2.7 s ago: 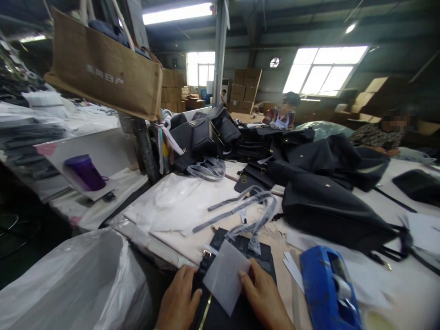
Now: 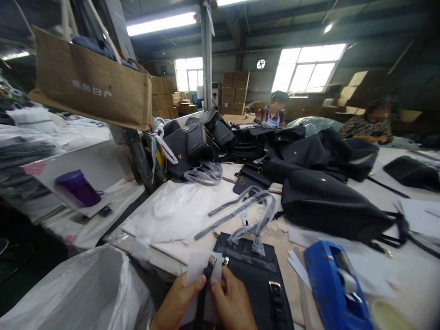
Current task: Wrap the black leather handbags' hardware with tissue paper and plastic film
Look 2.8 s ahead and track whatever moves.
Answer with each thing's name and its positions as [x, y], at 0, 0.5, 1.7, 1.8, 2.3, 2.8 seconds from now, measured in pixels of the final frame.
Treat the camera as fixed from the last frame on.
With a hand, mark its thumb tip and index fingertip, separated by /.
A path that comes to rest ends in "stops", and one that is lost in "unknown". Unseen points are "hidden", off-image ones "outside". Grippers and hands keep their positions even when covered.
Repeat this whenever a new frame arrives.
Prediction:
white tissue paper sheet: [201, 280] [205, 282] [209, 285] [208, 285] [213, 286] [212, 286]
left hand: [209, 276]/[217, 267] [212, 279]/[219, 266] [212, 277]/[223, 273] [213, 279]/[224, 273] [219, 281]/[227, 275] [220, 278]/[225, 294]
right hand: [214, 282]/[211, 279] [224, 267]/[224, 253] [223, 269]/[221, 268] [222, 270]/[221, 268] [225, 266]/[223, 266] [225, 277]/[218, 275]

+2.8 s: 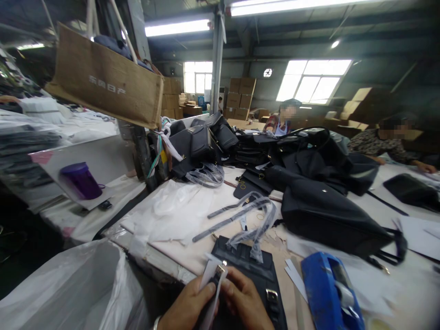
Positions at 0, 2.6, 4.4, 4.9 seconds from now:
black leather handbag with gold buckles and zipper: [244, 289] hidden [246, 298] [242, 305]
right hand: [224, 281]/[216, 278] outside outside unknown

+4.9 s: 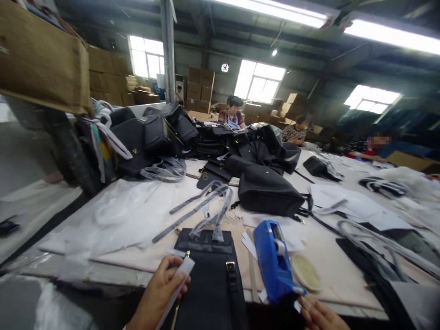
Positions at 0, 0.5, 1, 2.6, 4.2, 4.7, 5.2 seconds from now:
white tissue paper sheet: [179, 280] [184, 277] [183, 277] [163, 284] hidden [168, 282] [169, 285]
black leather handbag with gold buckles and zipper: [205, 282] [205, 276] [206, 269] [203, 282] hidden [207, 285] [202, 283]
left hand: [189, 268]/[184, 264] [190, 272]/[186, 267] [186, 273]/[185, 269] [161, 284]/[176, 277] unknown

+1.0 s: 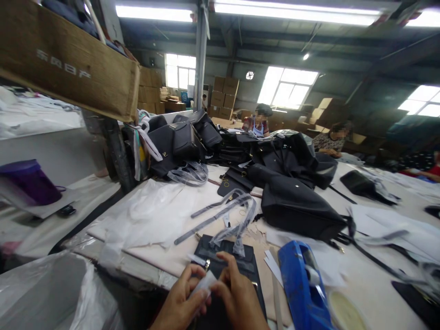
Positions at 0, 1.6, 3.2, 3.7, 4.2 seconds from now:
white tissue paper sheet: [203, 289] [183, 291] hidden [188, 291] [189, 294]
black leather handbag with gold buckles and zipper: [227, 286] [224, 299] hidden [227, 305] [222, 300]
left hand: [207, 285]/[205, 280] [183, 292]/[196, 286] unknown
right hand: [219, 285]/[216, 260] [188, 300]/[191, 280] outside unknown

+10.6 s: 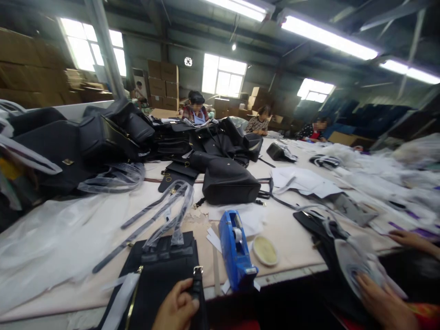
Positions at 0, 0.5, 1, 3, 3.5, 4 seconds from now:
white tissue paper sheet: [249, 219] [249, 219] [249, 219] [248, 218] [260, 219] [189, 272]
black leather handbag with gold buckles and zipper: [159, 286] [159, 284] [158, 282] [162, 254] [162, 254] hidden

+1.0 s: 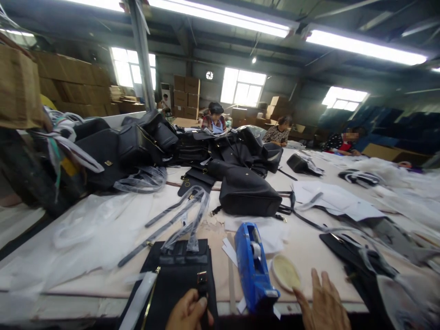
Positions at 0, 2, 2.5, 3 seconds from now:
white tissue paper sheet: [267, 235] [268, 233] [283, 236] [211, 281]
black leather handbag with gold buckles and zipper: [175, 286] [180, 259] [180, 259] hidden
right hand: [304, 296]/[316, 272] [277, 231]/[284, 240] [304, 235]/[306, 243] [227, 295]/[218, 279]

